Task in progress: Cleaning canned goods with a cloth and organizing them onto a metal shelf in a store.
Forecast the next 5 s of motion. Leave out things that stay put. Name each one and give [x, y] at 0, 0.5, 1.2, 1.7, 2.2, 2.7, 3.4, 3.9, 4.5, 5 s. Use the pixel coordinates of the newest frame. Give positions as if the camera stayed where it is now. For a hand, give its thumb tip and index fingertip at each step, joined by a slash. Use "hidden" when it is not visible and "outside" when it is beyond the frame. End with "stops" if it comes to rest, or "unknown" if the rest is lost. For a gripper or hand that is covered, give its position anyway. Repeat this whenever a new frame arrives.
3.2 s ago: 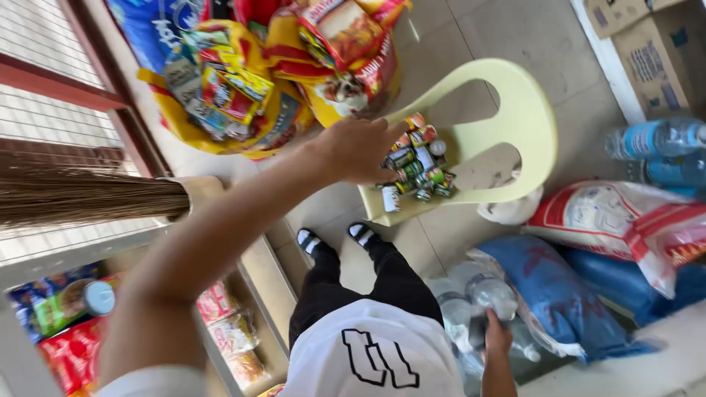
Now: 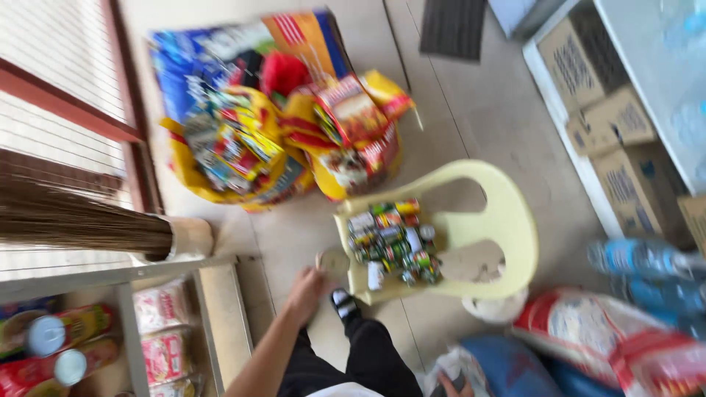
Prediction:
red beef loaf can: [332, 264] outside outside outside outside outside outside outside outside outside
grey cleaning cloth: [447, 380] outside outside outside outside outside outside outside outside outside
left hand: [321, 270]/[327, 271] outside outside outside outside outside outside outside outside outside
right hand: [438, 374]/[450, 369] outside outside outside outside outside outside outside outside outside

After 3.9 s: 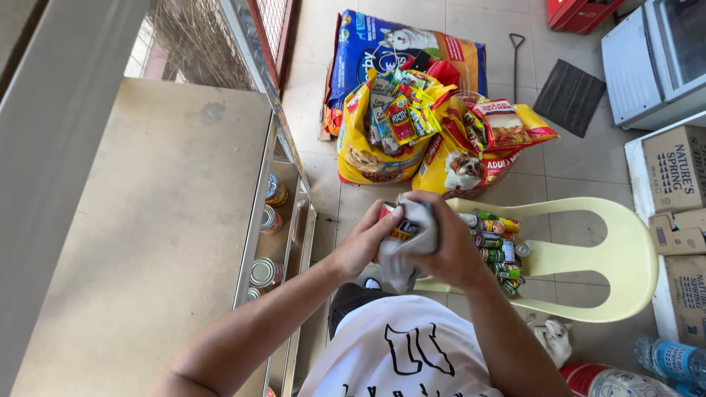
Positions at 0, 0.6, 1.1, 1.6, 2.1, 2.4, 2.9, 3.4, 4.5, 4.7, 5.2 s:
red beef loaf can: [396, 226] [391, 242] [402, 238] [395, 240] [394, 255] [392, 254] [397, 249] [389, 252] [388, 232] [388, 226] [396, 226]
grey cleaning cloth: [410, 240] [437, 223] [426, 240] [411, 259] [443, 244] [434, 244] [413, 265] [433, 240] [407, 247] [406, 245] [413, 237]
left hand: [412, 211]/[394, 201] [383, 201]/[405, 208] [379, 197]/[418, 227] [384, 206]/[417, 228] [384, 208]/[412, 223] [378, 208]/[401, 240] [380, 210]/[415, 231] [378, 209]/[414, 234] [382, 201]/[395, 212] [376, 193]/[406, 211] [384, 194]/[418, 223]
right hand: [392, 264]/[407, 195] [416, 224]/[471, 184] [395, 264]/[438, 196] [383, 273]/[404, 211] [427, 235]/[451, 210] [429, 233]/[447, 214] [398, 281]/[405, 226] [433, 236]/[460, 200] [374, 270]/[407, 216] [375, 266]/[402, 202] [384, 251]/[436, 188]

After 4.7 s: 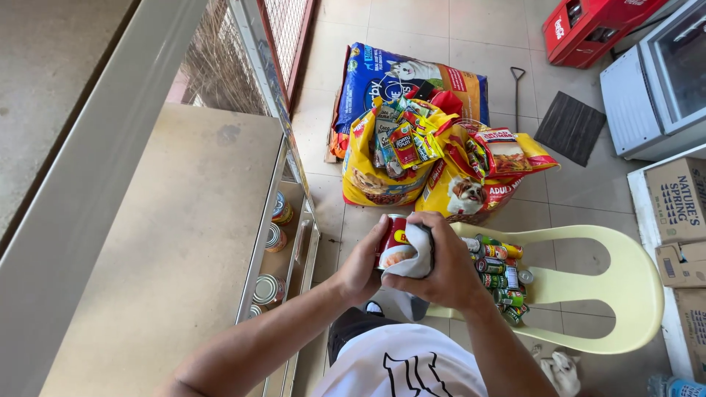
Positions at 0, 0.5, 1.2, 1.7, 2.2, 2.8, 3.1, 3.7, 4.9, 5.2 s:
red beef loaf can: [396, 244] [404, 244] [405, 262] [391, 252] [394, 250] [402, 257] [397, 263] hidden [388, 263] [402, 246]
grey cleaning cloth: [413, 262] [420, 253] [448, 239] [410, 265] [423, 256] [442, 226] [428, 247] [391, 266] [419, 256] [417, 267]
left hand: [385, 211]/[413, 230] [392, 212]/[425, 242] [380, 215]/[422, 243] [384, 220]/[418, 243] [377, 210]/[411, 233] [386, 218]/[404, 227] [390, 224]/[410, 232] [371, 219]/[411, 230] [388, 222]/[415, 245] [392, 219]/[411, 240]
right hand: [382, 282]/[410, 220] [392, 266]/[443, 207] [436, 223]/[457, 202] [376, 292]/[408, 224] [389, 280]/[424, 244] [431, 225]/[462, 191] [411, 246]/[428, 212] [371, 298]/[395, 226] [405, 246]/[426, 215] [398, 269]/[424, 215]

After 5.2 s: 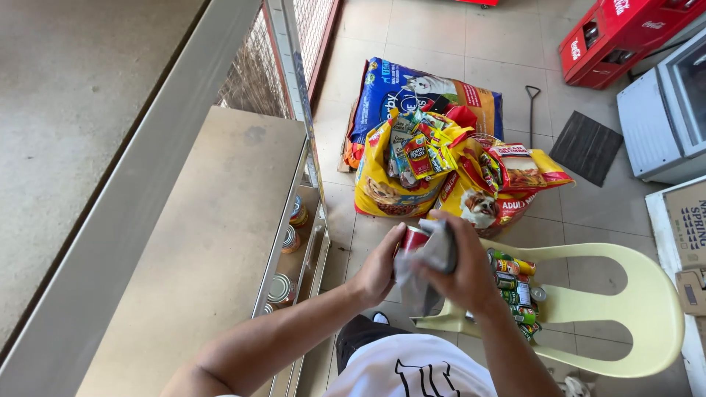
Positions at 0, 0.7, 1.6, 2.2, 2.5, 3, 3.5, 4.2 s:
red beef loaf can: [411, 244] [390, 246] [392, 246] [399, 256] [395, 265] [378, 241] [393, 265] [396, 266]
grey cleaning cloth: [427, 262] [417, 255] [416, 258] [430, 232] [421, 241] [397, 259] [420, 241] [425, 248]
left hand: [402, 217]/[420, 238] [393, 221]/[417, 234] [391, 224]/[422, 228] [385, 218]/[418, 236] [388, 217]/[422, 236] [366, 216]/[396, 212] [385, 218]/[422, 230] [386, 224]/[426, 238]
right hand: [408, 265]/[433, 212] [401, 271]/[422, 213] [403, 271]/[421, 220] [423, 228]/[440, 201] [415, 240]/[427, 205] [385, 274]/[398, 217] [414, 239]/[425, 205] [422, 244]/[431, 213]

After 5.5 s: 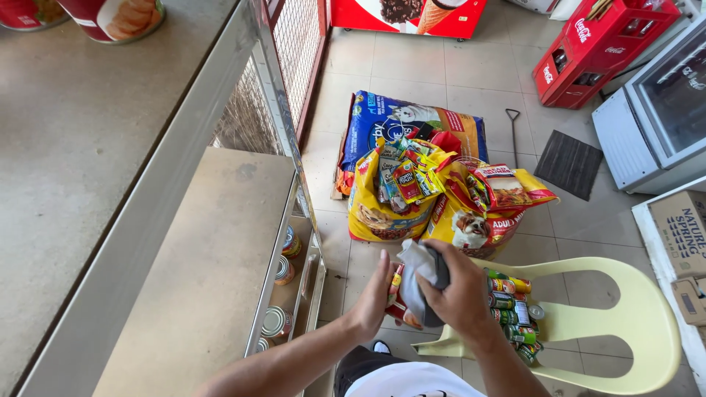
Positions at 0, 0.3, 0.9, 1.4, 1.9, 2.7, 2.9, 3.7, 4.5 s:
red beef loaf can: [398, 294] [395, 296] [394, 290] [393, 286] [390, 287] [398, 269] [390, 260] [399, 267] [405, 269]
grey cleaning cloth: [422, 277] [419, 282] [403, 281] [419, 276] [422, 270] [423, 268] [423, 284] [433, 288] [438, 269]
left hand: [382, 253]/[419, 275] [382, 253]/[418, 255] [381, 248]/[413, 257] [387, 254]/[419, 263] [378, 249]/[414, 267] [407, 307]/[415, 255] [399, 297]/[401, 241] [408, 302]/[407, 244] [417, 306]/[419, 248]
right hand: [419, 274]/[426, 245] [416, 283]/[419, 245] [390, 309]/[407, 242] [412, 272]/[422, 241] [412, 267]/[430, 235] [416, 282]/[417, 250] [414, 300]/[408, 266] [424, 294]/[419, 265] [432, 290]/[425, 253]

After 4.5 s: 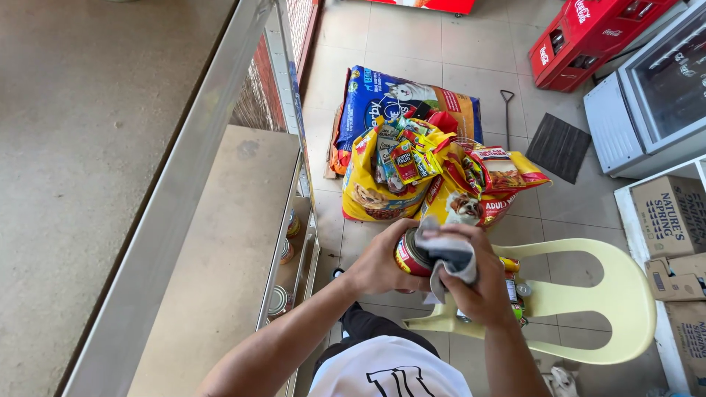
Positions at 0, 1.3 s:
red beef loaf can: [413, 253] [391, 226]
grey cleaning cloth: [447, 254] [404, 287]
left hand: [425, 288]/[426, 233] [383, 207]/[395, 222]
right hand: [440, 273]/[435, 238] [400, 304]/[388, 271]

